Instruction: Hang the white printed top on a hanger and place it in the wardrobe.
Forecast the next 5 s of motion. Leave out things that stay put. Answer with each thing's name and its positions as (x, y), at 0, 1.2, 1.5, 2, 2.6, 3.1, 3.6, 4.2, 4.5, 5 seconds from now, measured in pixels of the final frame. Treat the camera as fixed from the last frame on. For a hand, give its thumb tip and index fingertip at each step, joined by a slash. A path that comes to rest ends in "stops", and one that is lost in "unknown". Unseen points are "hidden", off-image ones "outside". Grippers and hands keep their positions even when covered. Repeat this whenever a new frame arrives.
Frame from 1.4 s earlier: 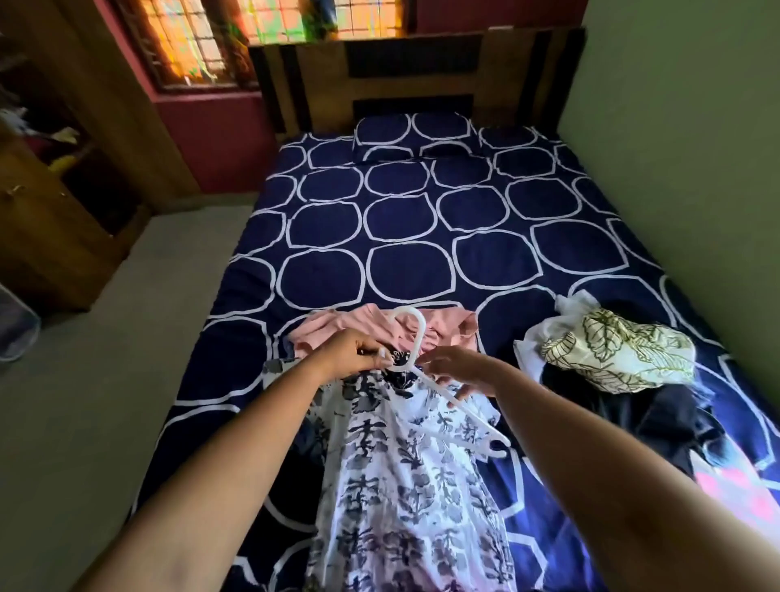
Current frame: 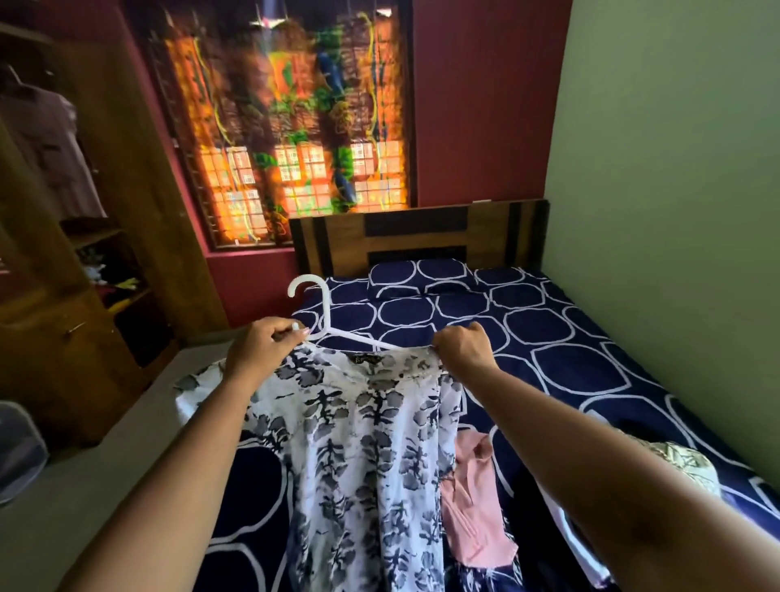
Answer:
white plastic hanger: (329, 332) (378, 221) (402, 204) (406, 197) (399, 172) (420, 178) (405, 124) (365, 153) (409, 159) (448, 168)
white top with grey floral print: (360, 458) (407, 384) (437, 379) (433, 364) (398, 364) (413, 365) (395, 342) (387, 373) (412, 354) (444, 353)
left hand: (315, 327)/(309, 331) (318, 264)/(319, 242) (310, 290)/(309, 276) (357, 230)/(364, 235) (336, 195)/(344, 200) (350, 194)/(357, 188) (392, 404)/(415, 360) (470, 345)/(489, 299) (429, 412)/(457, 381) (302, 267)/(267, 240)
right hand: (447, 341)/(441, 348) (489, 237)/(479, 229) (517, 218)/(505, 209) (521, 215)/(518, 199) (607, 275)/(593, 275) (486, 222)/(479, 218) (477, 164)/(472, 157) (450, 176)/(442, 169) (498, 181)/(485, 168) (527, 192)/(516, 182)

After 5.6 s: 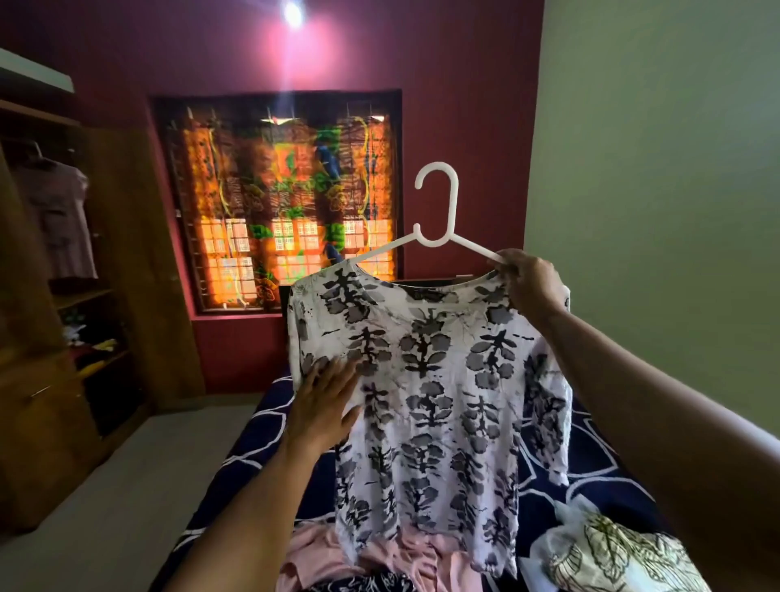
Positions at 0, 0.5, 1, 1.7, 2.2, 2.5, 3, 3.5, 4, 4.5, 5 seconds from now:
white plastic hanger: (434, 240) (429, 252) (438, 282) (422, 317) (356, 333) (227, 357) outside hidden hidden hidden outside
white top with grey floral print: (427, 415) (439, 434) (454, 462) (439, 498) (385, 544) outside outside hidden hidden hidden outside
left hand: (361, 407)/(352, 391) (463, 408)/(480, 373) (380, 350)/(364, 311) (351, 342)/(349, 342) (296, 497)/(304, 440) outside unknown
right hand: (504, 264)/(494, 254) (498, 277)/(485, 270) (511, 304)/(496, 293) (448, 324)/(443, 296) (380, 333)/(377, 329) (266, 350)/(271, 338) outside unknown

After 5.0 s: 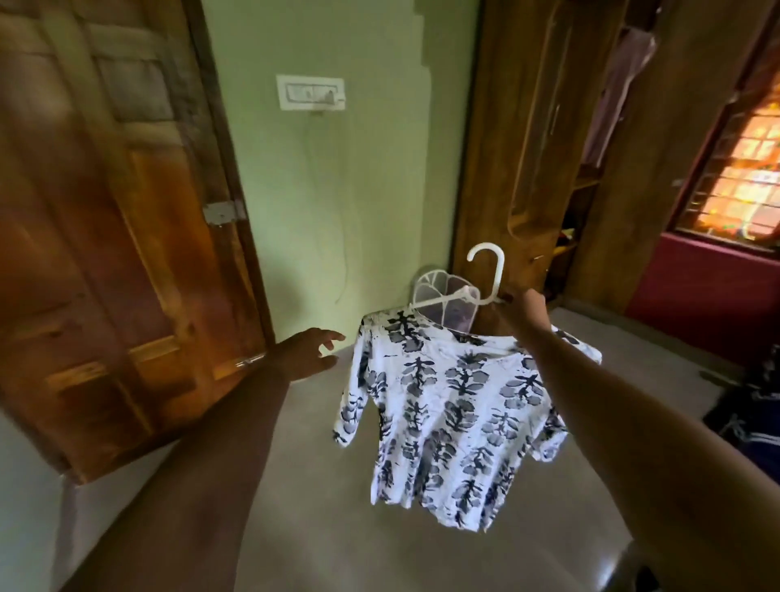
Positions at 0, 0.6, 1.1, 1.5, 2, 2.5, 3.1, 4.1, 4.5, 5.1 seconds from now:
white plastic hanger: (480, 298) (570, 271) (652, 263) (692, 256) (739, 249) outside (770, 211) (658, 148) (645, 110) (631, 52)
white top with grey floral print: (451, 415) (543, 383) (603, 353) (641, 338) (691, 321) (763, 305) (749, 268) (648, 195) (641, 159) (625, 103)
left hand: (339, 361)/(346, 340) (473, 317)/(486, 306) (567, 301)/(576, 294) (618, 280)/(625, 276) (668, 260)/(675, 256) (728, 243)/(731, 240) (713, 225)/(716, 218) (642, 158)/(627, 162) (623, 116)/(616, 112) (619, 38)/(628, 20)
right hand: (497, 301)/(497, 297) (582, 278)/(586, 271) (661, 270)/(665, 268) (701, 258)/(704, 259) (747, 250)/(751, 250) outside (779, 211)/(779, 212) (655, 152)/(653, 153) (643, 110)/(640, 111) (634, 47)/(632, 46)

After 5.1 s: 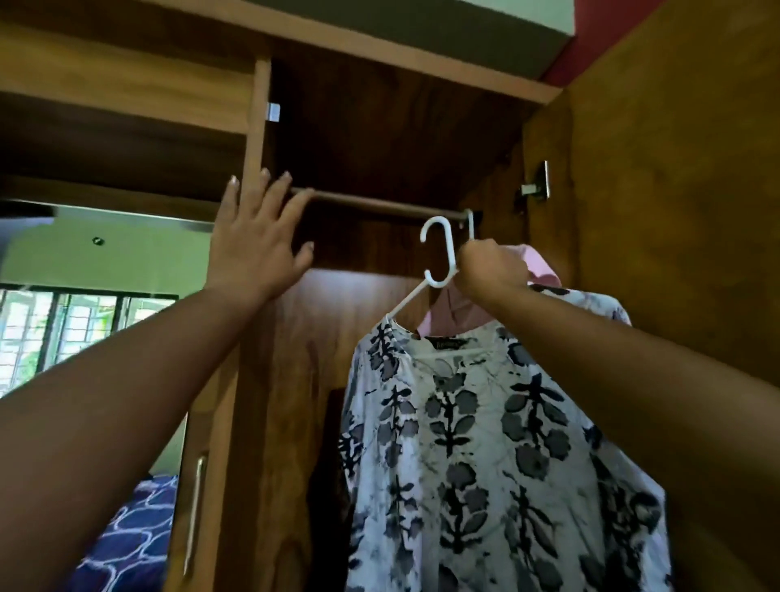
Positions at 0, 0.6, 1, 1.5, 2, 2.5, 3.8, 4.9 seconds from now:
white plastic hanger: (439, 281) (451, 228) (448, 243) (451, 245) (464, 237) (467, 247) hidden hidden
white top with grey floral print: (487, 464) (469, 353) (477, 343) (471, 351) (487, 365) (494, 423) (494, 423) hidden
left hand: (308, 238)/(302, 181) (291, 246)/(288, 194) (292, 239)/(287, 189) (294, 243)/(289, 192) (287, 254)/(279, 205) (293, 279)/(288, 234) outside unknown
right hand: (469, 268)/(465, 268) (469, 214)/(469, 211) (459, 220)/(458, 222) (455, 228)/(456, 231) (452, 269)/(465, 239) (447, 323)/(445, 297) outside unknown

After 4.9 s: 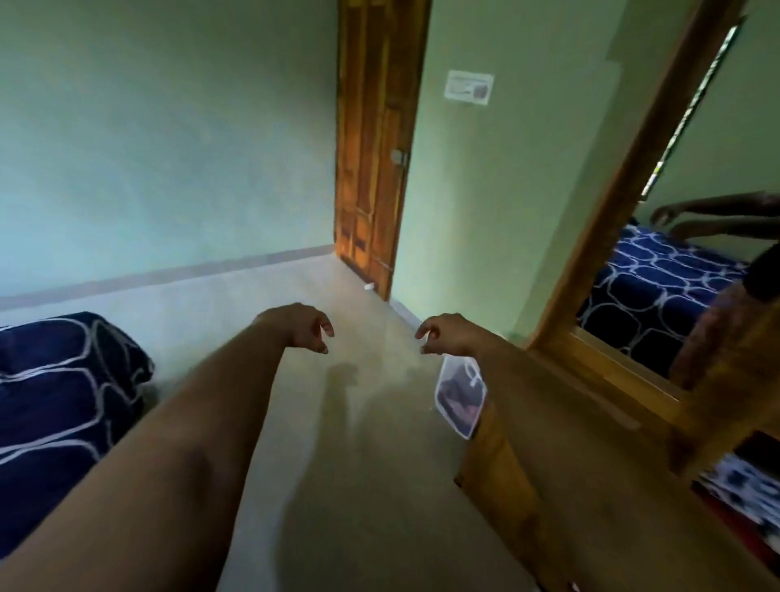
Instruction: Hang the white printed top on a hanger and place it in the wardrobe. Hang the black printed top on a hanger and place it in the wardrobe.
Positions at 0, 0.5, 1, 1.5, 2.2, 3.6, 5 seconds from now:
left hand: (321, 351)/(325, 333) (210, 311)/(214, 302) (224, 239)/(224, 234) (168, 216)/(167, 212) (76, 185)/(73, 183) outside outside
right hand: (417, 350)/(414, 339) (301, 299)/(300, 292) (288, 234)/(284, 229) (218, 206)/(213, 202) (135, 175)/(129, 173) outside outside

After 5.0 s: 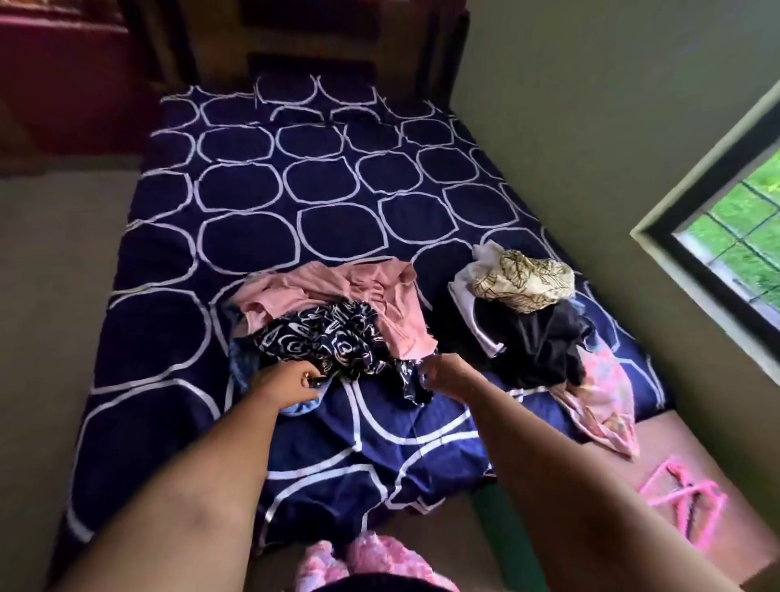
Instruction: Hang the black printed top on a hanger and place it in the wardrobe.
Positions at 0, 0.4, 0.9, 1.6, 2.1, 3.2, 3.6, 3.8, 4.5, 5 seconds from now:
black top with white swirl print: (331, 338) (331, 338) (327, 337) (338, 329) (349, 242) (317, 240) (322, 240) (314, 254) (379, 234) (406, 230)
left hand: (317, 397)/(316, 378) (300, 401)/(295, 388) (325, 381)/(319, 355) (287, 335)/(286, 338) (221, 187)/(218, 190) outside outside outside (219, 15)/outside (270, 84)/(253, 79)
right hand: (427, 382)/(421, 377) (403, 367)/(393, 365) (378, 367)/(383, 359) (396, 315)/(394, 314) (442, 150)/(438, 149) (390, 128)/(409, 72) (399, 87)/(406, 78) (371, 173)/(392, 124) (497, 64)/(504, 62) (524, 43)/(522, 39)

